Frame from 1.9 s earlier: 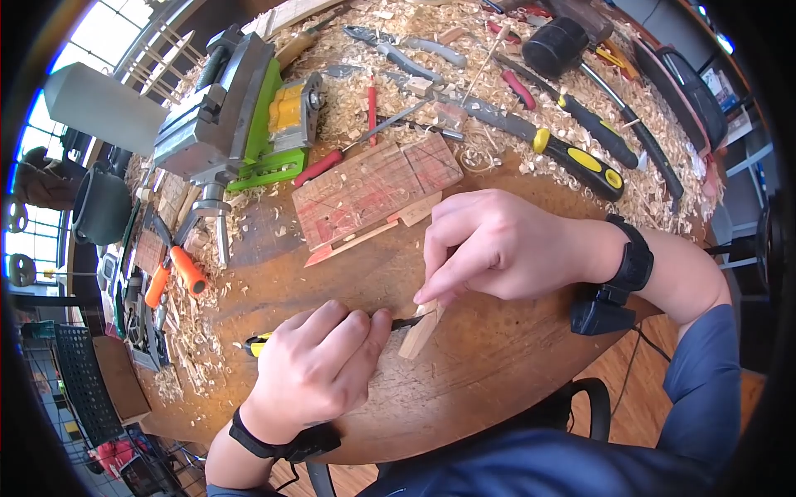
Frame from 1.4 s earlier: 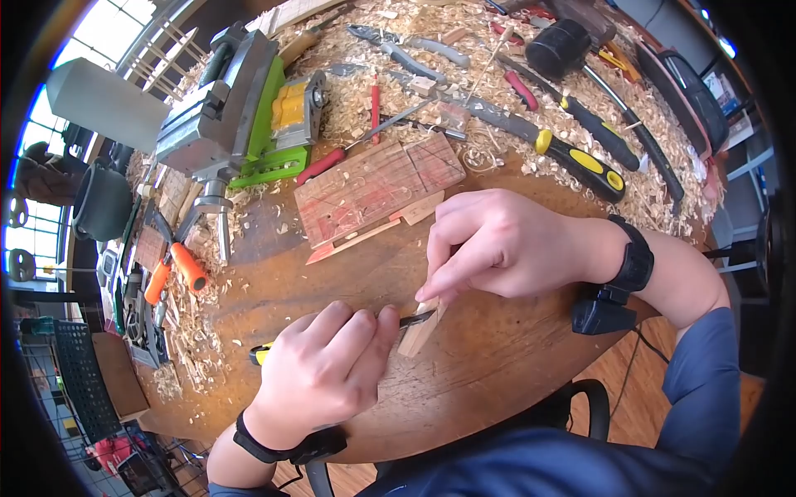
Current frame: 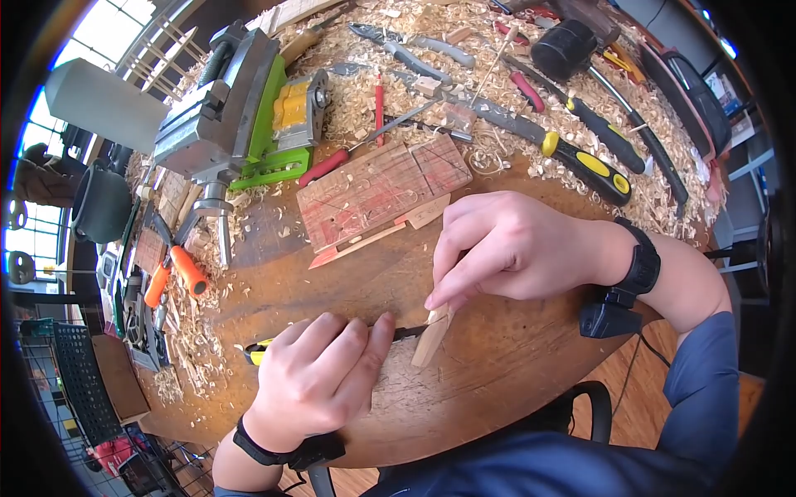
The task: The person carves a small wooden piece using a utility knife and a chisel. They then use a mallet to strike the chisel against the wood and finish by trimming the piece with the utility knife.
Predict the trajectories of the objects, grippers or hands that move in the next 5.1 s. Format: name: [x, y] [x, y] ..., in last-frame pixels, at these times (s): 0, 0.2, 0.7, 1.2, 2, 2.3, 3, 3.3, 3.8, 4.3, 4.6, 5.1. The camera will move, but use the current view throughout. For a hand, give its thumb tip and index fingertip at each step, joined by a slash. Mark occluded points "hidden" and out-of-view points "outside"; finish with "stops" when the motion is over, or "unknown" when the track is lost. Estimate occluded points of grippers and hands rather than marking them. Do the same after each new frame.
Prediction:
small carved wooden piece: [437, 331] [437, 332] [410, 346] [352, 331] [411, 322] [420, 332] [453, 336] [454, 333] [456, 336] [457, 339] [456, 331] [447, 341]
yellow utility knife: [331, 343] [333, 344] [320, 343] [291, 342] [306, 352] stops
orange-handled chisel: [177, 253] [177, 253] [177, 253] [177, 253] [68, 308] [164, 277] [254, 276] [260, 273] [264, 270] [265, 270] [266, 286] [257, 286]
left hand: [362, 349]/[383, 319] [366, 351]/[387, 321] [354, 357]/[378, 323] [284, 343]/[308, 300] [51, 369]/[45, 344] [46, 326]/[54, 284] [72, 239]/[100, 288] [84, 235]/[113, 283] [90, 235]/[115, 277] [91, 239]/[118, 280] [87, 265]/[121, 309] [96, 265]/[123, 303]
right hand: [459, 300]/[444, 306] [457, 302]/[445, 306] [457, 309]/[441, 306] [456, 276]/[432, 273] [455, 258]/[440, 249] [454, 264]/[442, 255] [455, 271]/[443, 265] [456, 272]/[443, 267] [457, 276]/[447, 269] [456, 280]/[447, 269] [455, 279]/[448, 267] [450, 292]/[446, 282]

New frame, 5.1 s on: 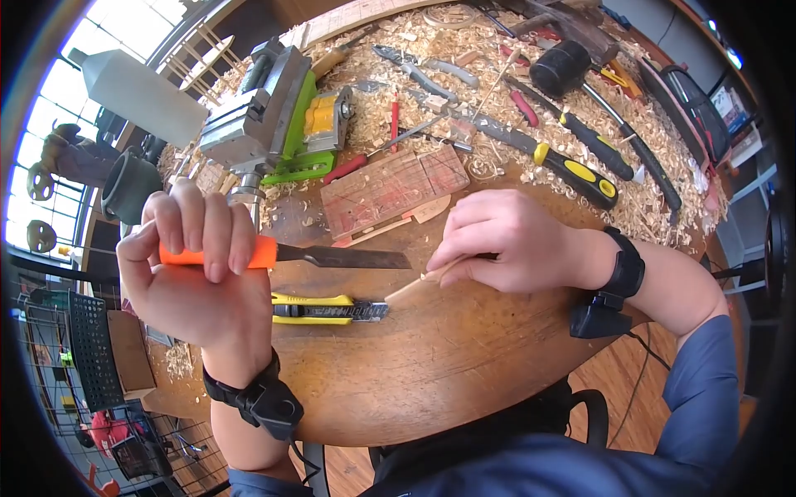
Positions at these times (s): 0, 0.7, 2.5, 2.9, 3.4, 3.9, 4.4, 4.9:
small carved wooden piece: [424, 281] [425, 284] [422, 284] [422, 284] [414, 292] [384, 330] stops
orange-handled chisel: [284, 252] [288, 256] [296, 216] [310, 219] [281, 232] [241, 262] [283, 225] [284, 213]
left hand: [153, 214]/[172, 246] [177, 198]/[221, 191] [230, 91]/[244, 149] [243, 99]/[264, 167] [219, 118]/[239, 168] [298, 109]/[298, 172] [403, 92]/[361, 166] [423, 102]/[373, 183]
right hand: [446, 277]/[442, 267] [452, 285]/[444, 268] [450, 283]/[441, 267] [449, 281]/[439, 266] [449, 281]/[437, 266] [656, 180]/[659, 155] [650, 143]/[654, 125] unknown

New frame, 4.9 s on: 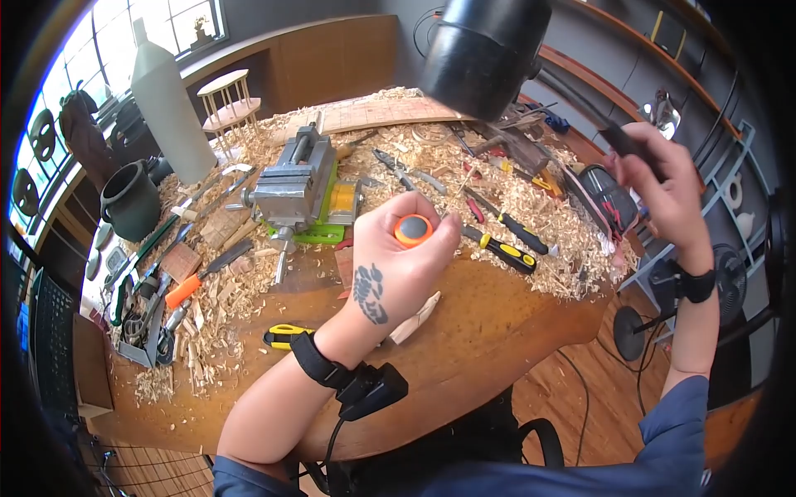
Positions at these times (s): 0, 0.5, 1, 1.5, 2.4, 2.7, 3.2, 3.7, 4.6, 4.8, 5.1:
small carved wooden piece: [417, 319] [417, 319] [417, 319] [417, 319] [417, 319] [417, 319] [417, 319] [417, 319] [418, 304] [419, 305] [425, 300]
orange-handled chisel: [413, 242] [432, 253] [419, 242] [417, 240] [421, 247] [425, 247] [419, 242] [413, 261] [370, 217] [375, 214] [407, 228]
black rubber mallet: [529, 65] [554, 84] [506, 113] [518, 69] [470, 158] [465, 174] [492, 205] [497, 210] [491, 194] stops
left hand: [458, 212]/[433, 240] [471, 227]/[447, 270] [456, 229]/[446, 253] [455, 223]/[437, 256] [458, 227]/[438, 262] [459, 228]/[441, 261] [456, 228]/[436, 260] [449, 302]/[408, 286] [381, 167]/[356, 209] [379, 163]/[360, 198] [411, 181]/[402, 211]
right hand: [620, 163]/[612, 146] [652, 181]/[651, 130] [625, 182]/[623, 137] [638, 161]/[635, 119] [598, 207]/[595, 165] [578, 224]/[574, 186] [543, 244]/[544, 230] [539, 246]/[545, 234] [424, 328]/[422, 317] [425, 328]/[422, 316] [426, 325]/[422, 307]

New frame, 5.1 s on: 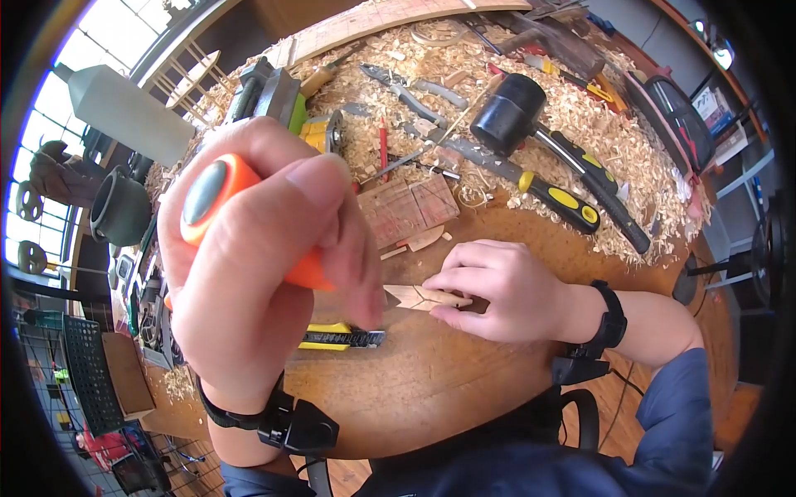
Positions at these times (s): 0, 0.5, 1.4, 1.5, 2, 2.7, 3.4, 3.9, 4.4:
small carved wooden piece: [425, 298] [431, 302] [438, 300] [423, 299] [431, 296] [432, 296] [433, 325] stops
orange-handled chisel: [298, 257] [299, 254] [300, 273] [292, 262] [310, 269] [315, 269] [317, 272] [330, 266] [387, 238]
black rubber mallet: [539, 133] [539, 133] [539, 133] [539, 133] [539, 133] [539, 133] [539, 133] [543, 142] outside
left hand: [287, 141]/[290, 213] [379, 175]/[346, 254] [421, 172]/[326, 207] [364, 133]/[307, 183] [338, 162]/[307, 198] [357, 179]/[315, 210] [368, 199]/[308, 228] [351, 205]/[304, 233] [412, 228]/[370, 252]
right hand: [440, 312]/[433, 289] [443, 311]/[436, 289] [444, 310]/[440, 290] [443, 309]/[440, 289] [447, 305]/[443, 288] [447, 305]/[439, 287] [503, 258]/[489, 227] [613, 207]/[616, 182] [736, 169]/[709, 159]

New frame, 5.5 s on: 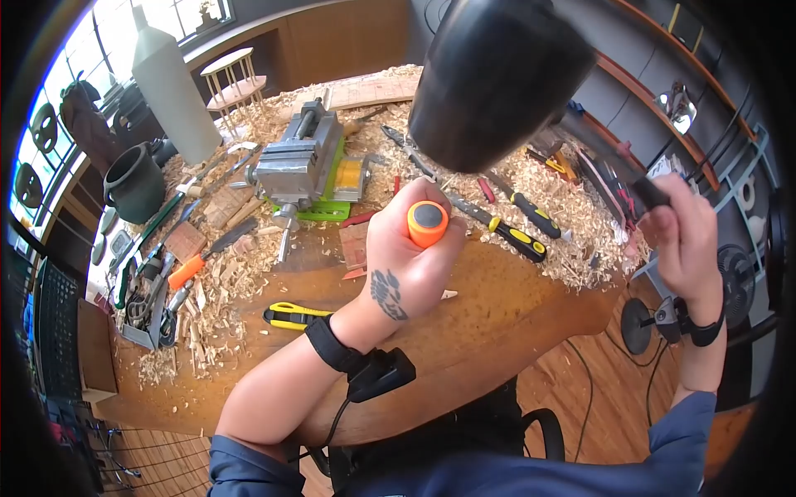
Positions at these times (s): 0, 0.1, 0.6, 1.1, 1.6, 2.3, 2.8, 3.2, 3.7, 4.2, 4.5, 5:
small carved wooden piece: [448, 294] [448, 294] [448, 294] [448, 294] [406, 299] [393, 276] [400, 272] [391, 269] [399, 249] [407, 258] stops
yellow utility knife: [303, 318] [303, 318] [303, 318] [303, 318] [303, 318] [303, 318] [303, 318] [303, 318] [328, 311] [352, 293] [373, 307] [377, 308]
orange-handled chisel: [425, 232] [422, 231] [413, 224] [385, 224] [293, 235] [256, 268] stops
black rubber mallet: [547, 109] [584, 76] [579, 158] [558, 189] stops
left hand: [455, 224]/[444, 218] [456, 220]/[440, 226] [450, 215]/[433, 219] [430, 191]/[410, 196] [295, 151]/[286, 194] [235, 234]/[226, 227] [389, 302]/[390, 280] [360, 309]/[369, 269] [306, 326]/[313, 299] [356, 305]/[346, 287] [380, 317]/[367, 304] [385, 318]/[369, 307]
right hand: [648, 210]/[644, 195] [666, 200]/[654, 189] [625, 219]/[623, 234] [592, 228]/[595, 232] [424, 322]/[414, 296] [419, 282]/[403, 275] [420, 292]/[405, 283] [418, 296]/[404, 277] [424, 279]/[417, 257] [423, 287]/[431, 280] stops

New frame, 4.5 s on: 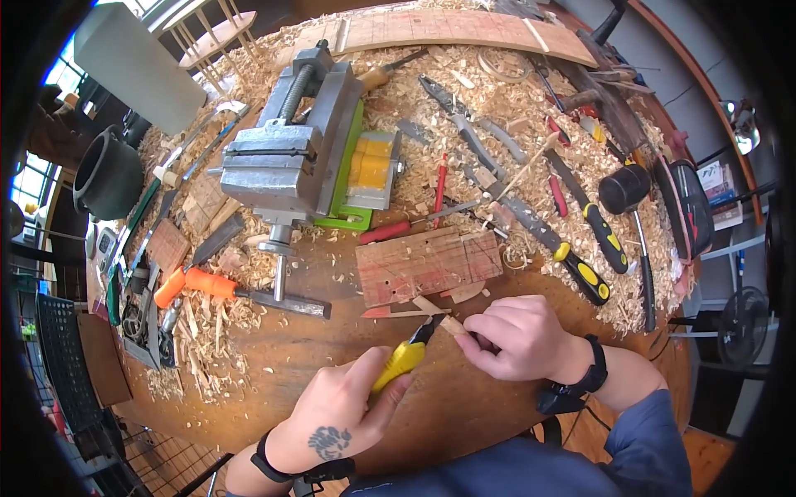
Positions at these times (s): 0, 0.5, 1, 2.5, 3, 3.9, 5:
yellow utility knife: [398, 364] [404, 363] [409, 366] [408, 368] [408, 368] [413, 362] [417, 366]
left hand: [407, 383]/[391, 361] [412, 383]/[393, 364] [414, 384]/[394, 374] [410, 388]/[394, 379] [410, 387]/[396, 381] [420, 381]/[392, 381] [419, 385]/[398, 386]

